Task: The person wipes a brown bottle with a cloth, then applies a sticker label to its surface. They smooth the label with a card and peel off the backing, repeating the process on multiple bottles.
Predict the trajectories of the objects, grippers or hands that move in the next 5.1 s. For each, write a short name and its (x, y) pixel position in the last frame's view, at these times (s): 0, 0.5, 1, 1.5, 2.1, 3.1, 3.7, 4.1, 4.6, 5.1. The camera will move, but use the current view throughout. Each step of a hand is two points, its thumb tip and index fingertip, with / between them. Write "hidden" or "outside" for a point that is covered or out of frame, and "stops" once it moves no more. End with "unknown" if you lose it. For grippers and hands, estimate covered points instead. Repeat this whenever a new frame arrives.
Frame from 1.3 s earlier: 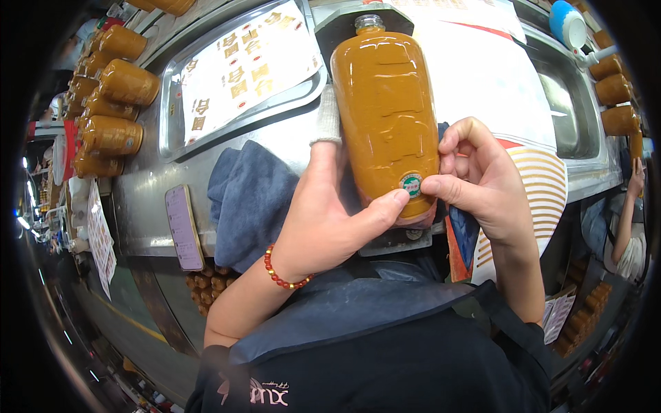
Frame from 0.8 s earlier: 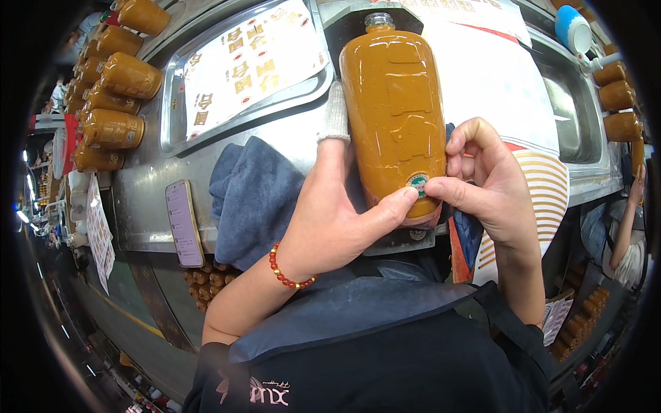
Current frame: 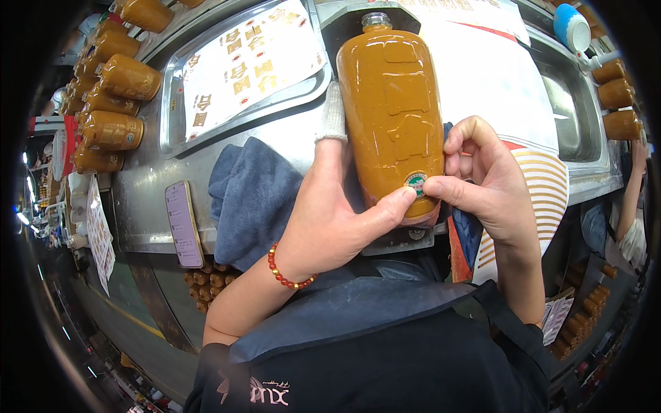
blue squeegee card: (467, 233) (495, 169) (476, 179) (451, 201) (448, 209) (475, 180) (488, 200) (480, 235) (505, 323) (515, 269)
pink translucent label strip: (416, 219) (416, 219) (416, 219) (416, 219) (416, 219) (416, 219) (416, 219) (416, 219) (441, 263) (429, 216)
left hand: (405, 196)/(363, 112) (402, 197)/(361, 113) (415, 196)/(369, 141) (403, 231)/(348, 100) (397, 229)/(348, 101) (416, 256)/(407, 187) (420, 262)/(412, 191) (361, 201)/(338, 128) (406, 278)/(432, 217) (371, 229)/(382, 169)
right hand: (428, 184)/(445, 152) (499, 121)/(478, 122) (466, 180)/(472, 154) (461, 226)/(448, 193) (463, 219)/(452, 191) (482, 164)/(472, 146) (470, 147)/(453, 156) (445, 201)/(438, 169) (476, 292)/(489, 283) (499, 215)/(505, 210)

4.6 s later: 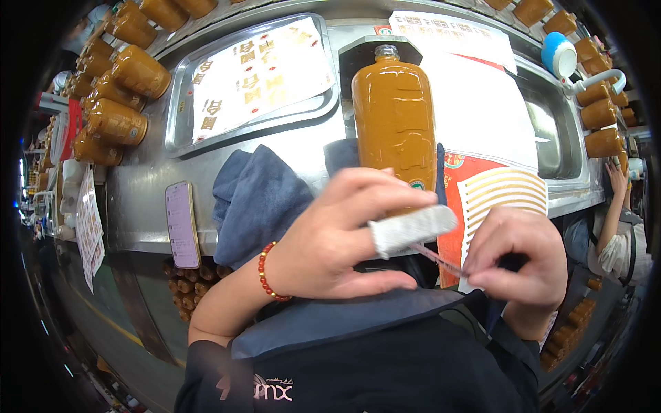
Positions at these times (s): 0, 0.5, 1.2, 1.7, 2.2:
blue squeegee card: (495, 308) (499, 265) (485, 231) (484, 227) (480, 225)
pink translucent label strip: (436, 258) (424, 219) (421, 192) stops
left hand: (404, 273)/(429, 217) (375, 229)/(387, 177) (376, 200)/(374, 161) (378, 197)/(376, 144) (379, 197)/(373, 144)
right hand: (467, 282)/(478, 273) (484, 220)/(489, 215) (468, 184)/(469, 183) (468, 180)/(468, 180) (462, 179)/(462, 180)

